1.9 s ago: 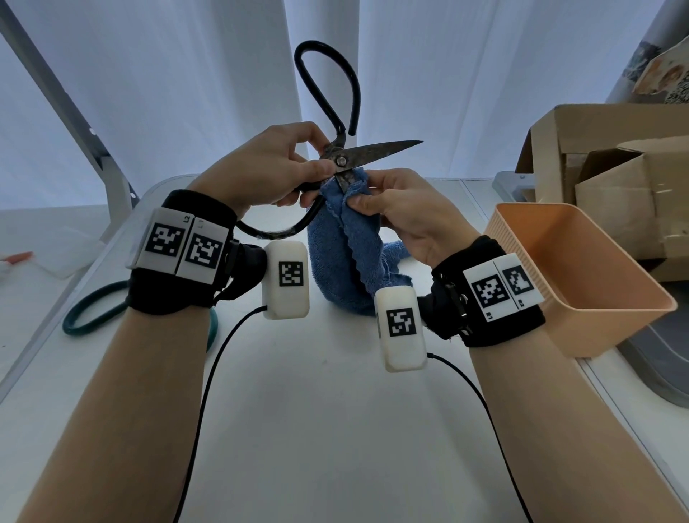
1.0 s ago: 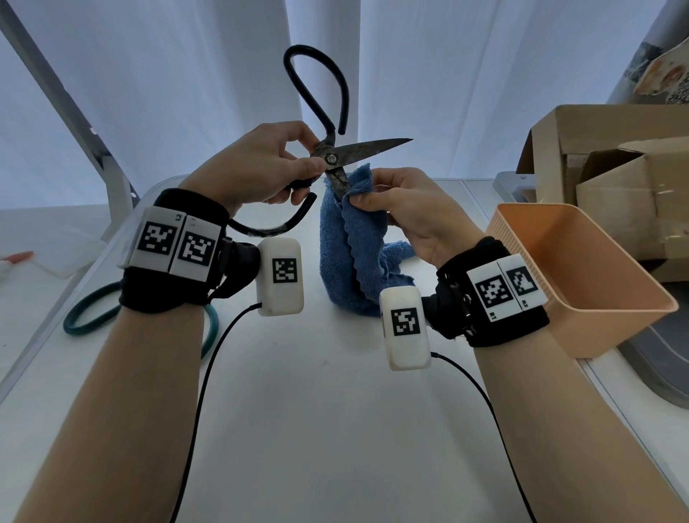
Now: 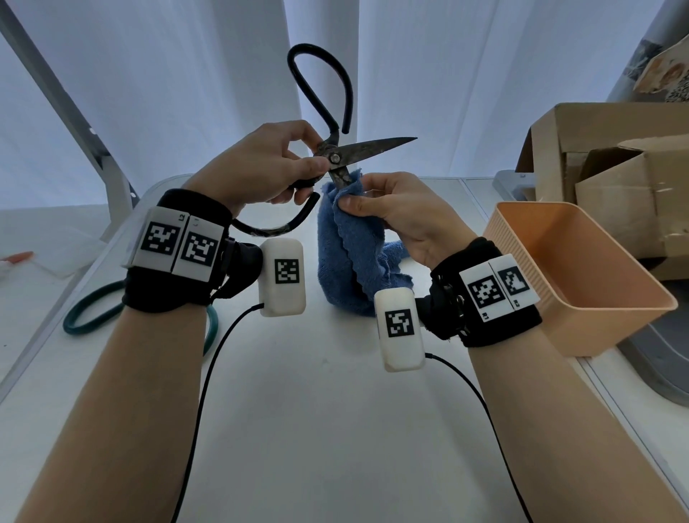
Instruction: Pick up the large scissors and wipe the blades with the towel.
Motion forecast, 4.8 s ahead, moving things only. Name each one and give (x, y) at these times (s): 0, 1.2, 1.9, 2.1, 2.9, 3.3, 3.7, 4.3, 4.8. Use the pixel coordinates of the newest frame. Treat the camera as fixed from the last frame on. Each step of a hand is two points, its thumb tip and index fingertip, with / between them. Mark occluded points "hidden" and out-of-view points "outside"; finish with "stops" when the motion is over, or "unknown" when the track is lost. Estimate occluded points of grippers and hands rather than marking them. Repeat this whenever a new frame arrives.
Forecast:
large black-handled scissors: (334, 157) (321, 154) (319, 152) (318, 149) (315, 147) (319, 150) (316, 146) (303, 137) (310, 135)
left hand: (327, 160)/(324, 159) (315, 156)/(313, 159) (313, 154)/(310, 156) (313, 152)/(309, 153) (309, 147)/(307, 150) (311, 152)/(307, 154) (310, 150)/(306, 151) (296, 138)/(294, 141) (304, 136)/(301, 139)
right hand: (340, 202)/(339, 196) (346, 207)/(343, 196) (346, 206)/(335, 192) (347, 205)/(336, 190) (343, 203)/(341, 190) (340, 210)/(327, 195) (353, 191)/(338, 186) (370, 170)/(356, 178) (349, 196)/(342, 198)

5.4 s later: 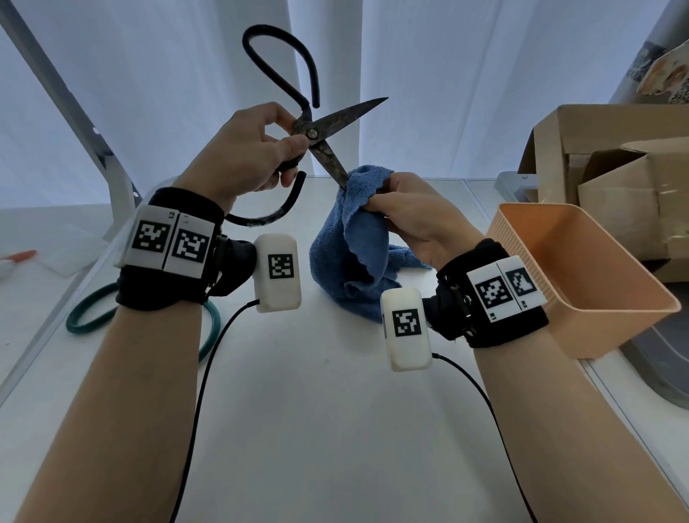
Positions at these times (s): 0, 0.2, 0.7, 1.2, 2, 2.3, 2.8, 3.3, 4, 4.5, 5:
large black-handled scissors: (311, 134) (311, 135) (309, 134) (306, 131) (311, 129) (310, 130) (307, 126) (323, 142) (347, 152) (339, 146) (352, 142)
blue towel: (352, 242) (352, 243) (351, 241) (352, 234) (355, 236) (356, 237) (363, 239) (369, 236) (368, 238) (369, 240) (379, 233)
left hand: (306, 136)/(304, 138) (305, 136)/(303, 138) (304, 136)/(302, 137) (301, 133)/(299, 133) (305, 131)/(303, 134) (304, 132)/(302, 135) (302, 130)/(298, 133) (316, 143)/(315, 146) (340, 153)/(335, 155) (332, 145)/(332, 147) (342, 137)/(337, 142)
right hand: (355, 204)/(344, 198) (354, 202)/(343, 198) (357, 208)/(342, 196) (361, 200)/(349, 178) (360, 193)/(354, 167) (358, 192)/(348, 172) (374, 173)/(363, 173) (363, 162)/(351, 184) (349, 175)/(348, 182) (350, 181)/(350, 190) (357, 168)/(372, 182)

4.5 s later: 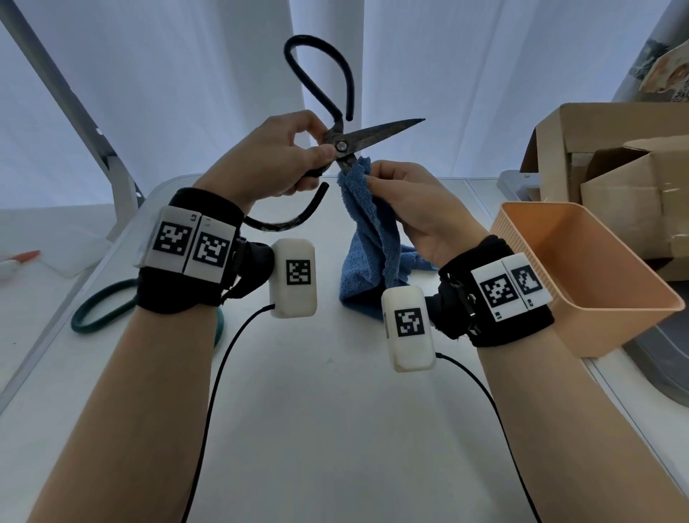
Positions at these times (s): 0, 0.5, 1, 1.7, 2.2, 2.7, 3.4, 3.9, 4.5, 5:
large black-handled scissors: (341, 146) (354, 141) (334, 134) (319, 130) (308, 127) (304, 127) (291, 131) (334, 152) (342, 151) (374, 144)
blue towel: (371, 239) (381, 232) (377, 235) (375, 238) (375, 239) (376, 241) (384, 231) (367, 244) (364, 254) (374, 251)
left hand: (335, 145)/(335, 147) (344, 137)/(340, 141) (326, 130)/(323, 132) (307, 127)/(307, 127) (297, 126)/(297, 127) (292, 126)/(293, 125) (286, 129)/(277, 131) (323, 155)/(327, 147) (320, 159)/(302, 136) (336, 122)/(317, 151)
right hand: (353, 180)/(353, 190) (359, 168)/(375, 182) (355, 176)/(361, 185) (353, 179)/(354, 192) (351, 183)/(349, 192) (353, 189)/(355, 196) (406, 163)/(411, 142) (393, 119)/(339, 171) (360, 148)/(331, 169) (384, 143)/(358, 160)

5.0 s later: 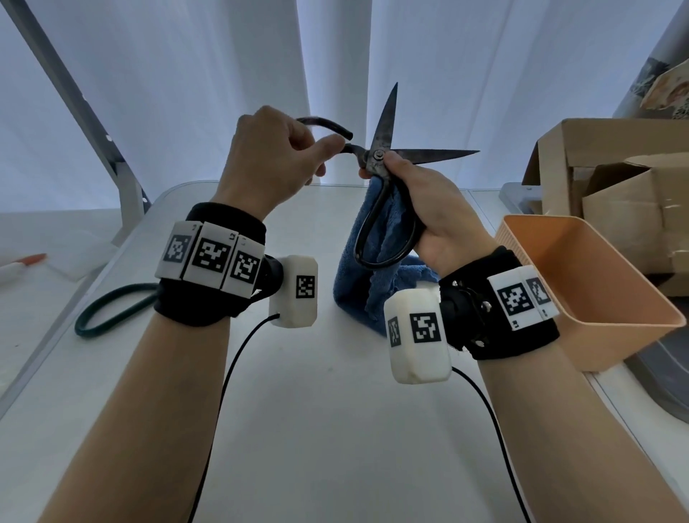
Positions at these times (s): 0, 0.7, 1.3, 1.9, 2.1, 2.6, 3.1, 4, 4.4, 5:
large black-handled scissors: (378, 156) (355, 131) (322, 132) (339, 163) (336, 162) (339, 162) (355, 169) (367, 167) (367, 166) (372, 158)
blue towel: (377, 261) (361, 248) (377, 225) (380, 230) (379, 232) (379, 226) (376, 237) (378, 235) stops
left hand: (341, 134)/(322, 162) (349, 132)/(351, 133) (314, 128)/(322, 121) (331, 155)/(339, 143) (330, 155)/(336, 144) (334, 155)/(336, 143) (358, 160)/(358, 151) (363, 155)/(358, 149) (362, 155)/(360, 144) (366, 152)/(363, 143)
right hand: (388, 155)/(363, 171) (362, 164)/(343, 163) (419, 167)/(423, 151) (393, 169)/(367, 167) (392, 182)/(380, 166) (382, 152)/(380, 161) (352, 191)/(369, 177) (373, 189)/(373, 174) (371, 178)/(361, 199) (371, 175)/(361, 186)

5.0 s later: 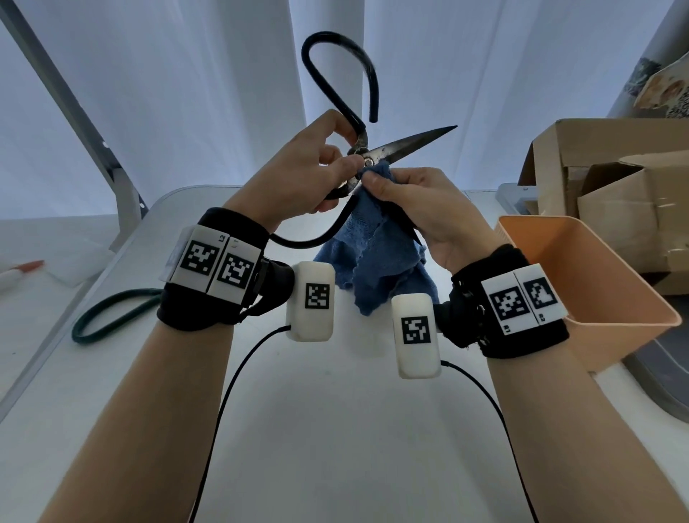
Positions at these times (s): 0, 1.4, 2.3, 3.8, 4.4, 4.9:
left hand: (360, 156)/(357, 146) (353, 152)/(348, 146) (351, 158)/(345, 152) (347, 158)/(342, 159) (358, 162)/(350, 161) (358, 165)/(350, 161)
right hand: (365, 178)/(356, 190) (362, 173)/(358, 195) (364, 184)/(354, 201) (359, 175)/(380, 178) (374, 185)/(391, 166) (375, 192)/(378, 170)

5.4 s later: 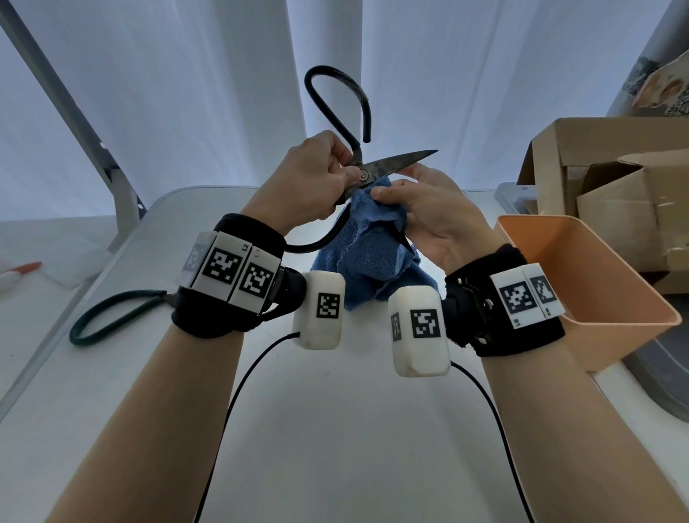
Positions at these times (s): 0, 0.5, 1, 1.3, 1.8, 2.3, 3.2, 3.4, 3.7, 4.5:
large black-handled scissors: (363, 175) (363, 176) (351, 175) (336, 173) (344, 164) (356, 162) (291, 148) (292, 151) (302, 154) (343, 168)
blue towel: (371, 245) (371, 246) (372, 246) (388, 218) (366, 231) (372, 233) (375, 213) (375, 218) (385, 211) (349, 232)
left hand: (356, 167)/(347, 162) (358, 168)/(349, 165) (345, 167)/(337, 164) (330, 164)/(323, 162) (343, 157)/(334, 157) (346, 154)/(345, 153) (285, 137)/(277, 136) (283, 138)/(277, 136) (296, 144)/(288, 141) (337, 159)/(329, 154)
right hand: (373, 195)/(376, 172) (372, 195)/(375, 171) (375, 194)/(378, 174) (419, 157)/(409, 148) (365, 189)/(369, 188) (360, 172)/(366, 202) (387, 177)/(388, 171) (400, 178)/(404, 167) (391, 177)/(397, 171) (353, 182)/(351, 188)

